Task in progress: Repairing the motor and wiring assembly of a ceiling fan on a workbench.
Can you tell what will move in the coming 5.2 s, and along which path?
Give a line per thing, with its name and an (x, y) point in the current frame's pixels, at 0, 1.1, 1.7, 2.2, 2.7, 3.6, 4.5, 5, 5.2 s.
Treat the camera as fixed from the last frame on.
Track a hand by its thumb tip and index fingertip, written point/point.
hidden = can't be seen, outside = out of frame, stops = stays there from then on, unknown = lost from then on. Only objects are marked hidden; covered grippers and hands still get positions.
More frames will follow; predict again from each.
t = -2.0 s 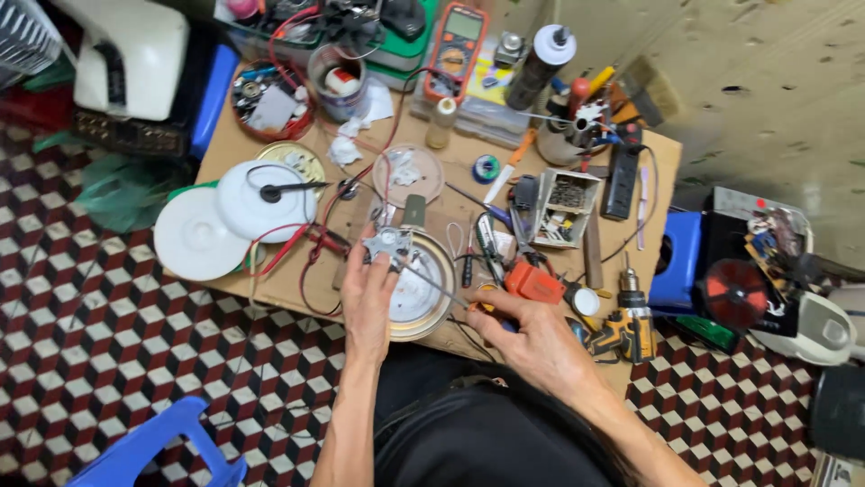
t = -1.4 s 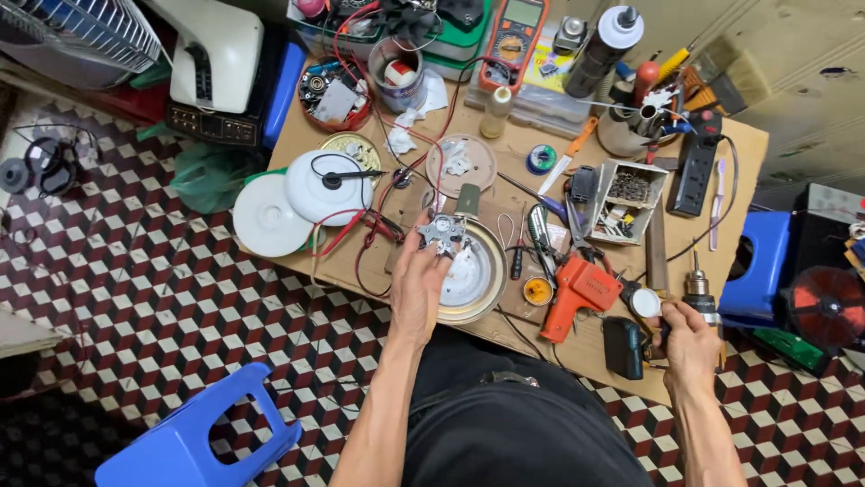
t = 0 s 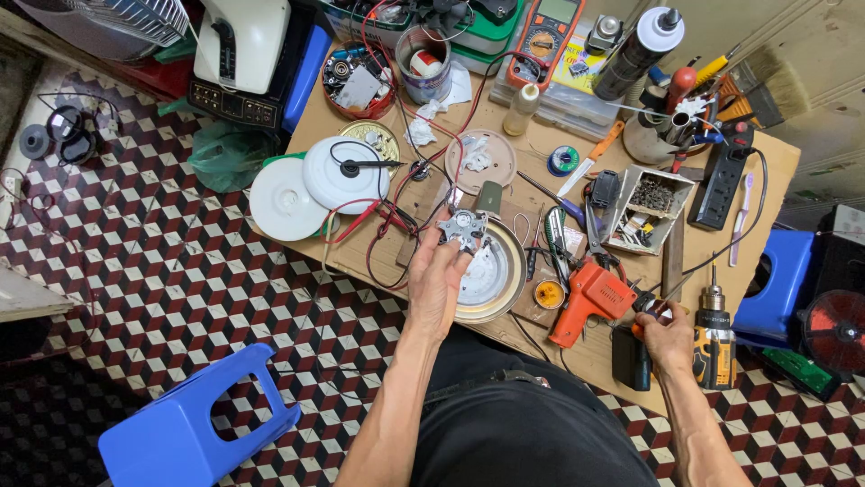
black and metal wired connector assembly: (464, 229) (452, 222) (442, 220) (443, 225) (442, 220) (444, 224) stops
clear oil bottle with white cap: (520, 110) (520, 110) (520, 110) (520, 110) (520, 110) (520, 110) (538, 114) (542, 278) (528, 287)
left hand: (456, 241)/(453, 206) (443, 230)/(432, 199) (425, 224)/(421, 201) (422, 225)/(422, 202) (420, 218)/(426, 205) (420, 221)/(427, 209) (424, 231)/(429, 221) (421, 227)/(425, 216) (420, 227)/(424, 214)
right hand: (639, 316)/(652, 307) (553, 308)/(560, 278) (450, 290)/(443, 254) (463, 293)/(461, 265) (483, 283)/(494, 241) (530, 249)/(532, 235) (530, 119)/(549, 105) (543, 300)/(544, 244) (530, 310)/(530, 257)

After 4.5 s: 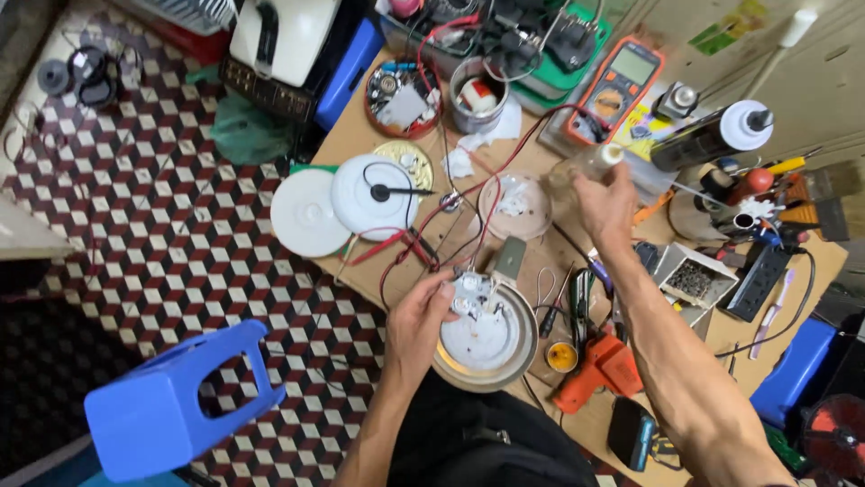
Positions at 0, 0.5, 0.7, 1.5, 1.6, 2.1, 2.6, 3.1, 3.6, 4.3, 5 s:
clear oil bottle with white cap: (584, 170) (563, 372) (546, 376) (541, 377) (540, 378) (540, 380) stops
right hand: (574, 175)/(597, 162) (561, 393)/(571, 328) (545, 398)/(553, 336) stops

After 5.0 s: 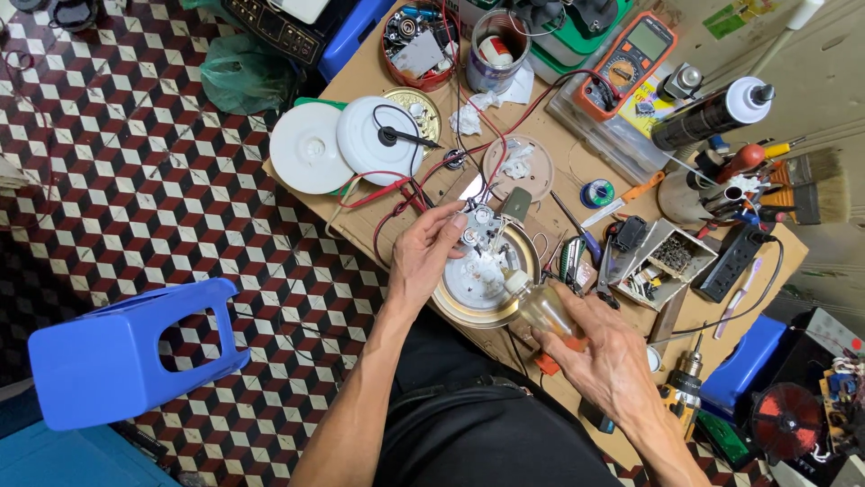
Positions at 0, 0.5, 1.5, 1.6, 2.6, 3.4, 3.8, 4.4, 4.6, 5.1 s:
black and metal wired connector assembly: (480, 226) (481, 227) (478, 225) (479, 225) (486, 231) (492, 259) (495, 266) (501, 268) stops
clear oil bottle with white cap: (546, 313) (564, 309) (602, 306) (604, 301) (584, 131) stops
left hand: (461, 221)/(464, 204) (460, 221)/(464, 204) (461, 217)/(464, 202) (461, 217)/(464, 202) (467, 231)/(467, 212) (477, 281)/(490, 261) (466, 289)/(464, 254) (471, 287)/(469, 258) stops
right hand: (543, 337)/(558, 282) (559, 340)/(577, 284) (592, 339)/(621, 288) (590, 334)/(620, 283) (577, 137)/(605, 114) (525, 269)/(514, 272) (511, 276)/(514, 269) (512, 285)/(528, 261) (501, 288)/(519, 255) (494, 290)/(512, 256)

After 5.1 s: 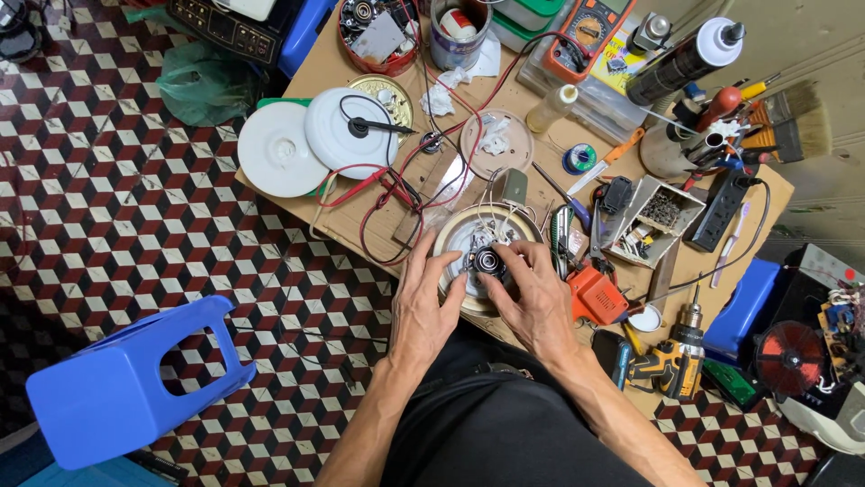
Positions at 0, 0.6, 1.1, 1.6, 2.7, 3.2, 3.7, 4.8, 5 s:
left hand: (462, 279)/(454, 254) (463, 278)/(457, 255) (463, 278)/(460, 260) (463, 280)/(458, 258) (491, 276)/(483, 247) (492, 277)/(484, 246) (493, 269)/(479, 239) (490, 270)/(474, 233) (445, 231)/(443, 214)
right hand: (482, 282)/(495, 246) (481, 281)/(498, 247) (487, 285)/(498, 249) (512, 292)/(522, 271) (511, 300)/(522, 280) (512, 300)/(523, 279) (557, 181)/(559, 176) (555, 236)/(558, 220) (566, 251)/(572, 235)

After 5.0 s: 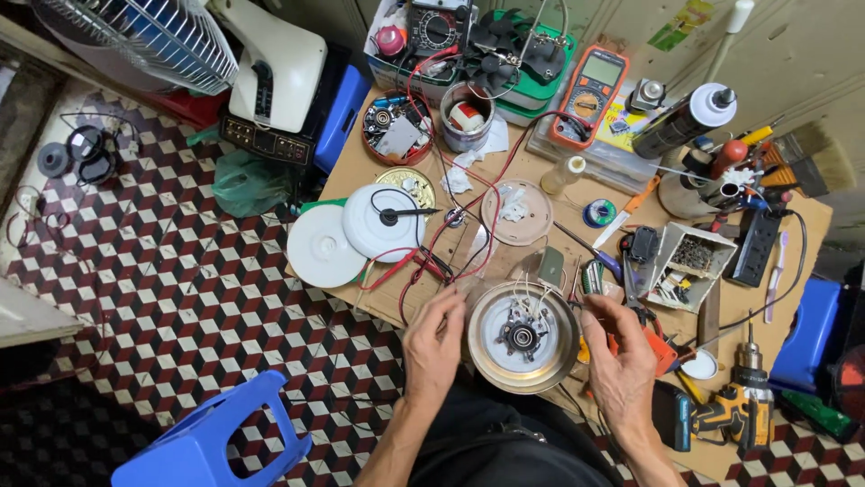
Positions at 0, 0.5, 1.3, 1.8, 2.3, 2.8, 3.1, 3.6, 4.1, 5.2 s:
left hand: (463, 311)/(459, 293) (450, 282)/(464, 264) (473, 314)/(478, 288) (488, 315)/(470, 284) (485, 319)/(460, 297) (487, 310)/(464, 289) (485, 308)/(461, 289) (478, 313)/(458, 291) (477, 312)/(458, 293) (474, 326)/(458, 301)
right hand: (584, 320)/(588, 301) (588, 366)/(593, 356) (654, 405)/(651, 398) (640, 318)/(641, 311) (595, 263)/(606, 253) (602, 279)/(604, 271) (599, 282)/(591, 269) (594, 280)/(591, 270) (595, 278)/(591, 266) (584, 272)/(587, 270)

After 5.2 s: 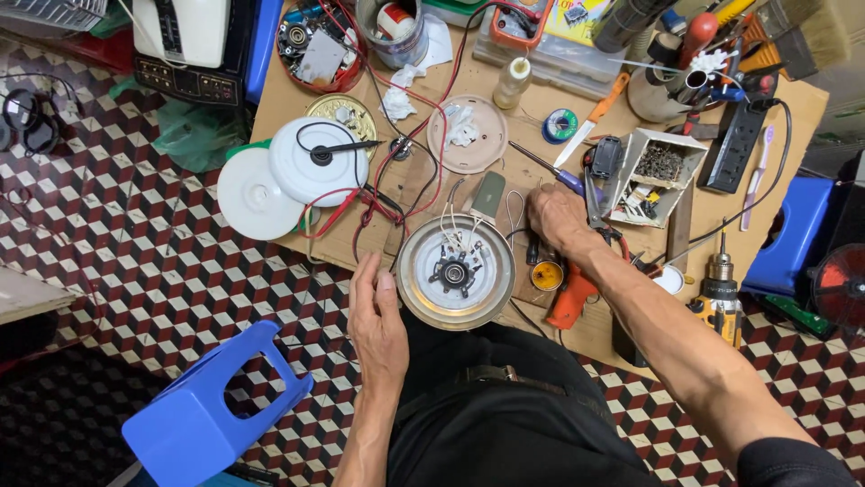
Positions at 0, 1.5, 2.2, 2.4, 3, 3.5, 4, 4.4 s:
left hand: (381, 277)/(372, 253) (454, 291)/(433, 267) stops
right hand: (534, 205)/(538, 203) (478, 278)/(476, 271) (488, 269)/(490, 258) (498, 266)/(499, 260) (486, 271)/(486, 261) (476, 269)/(472, 261) (477, 271)/(476, 264) (483, 284)/(472, 260)

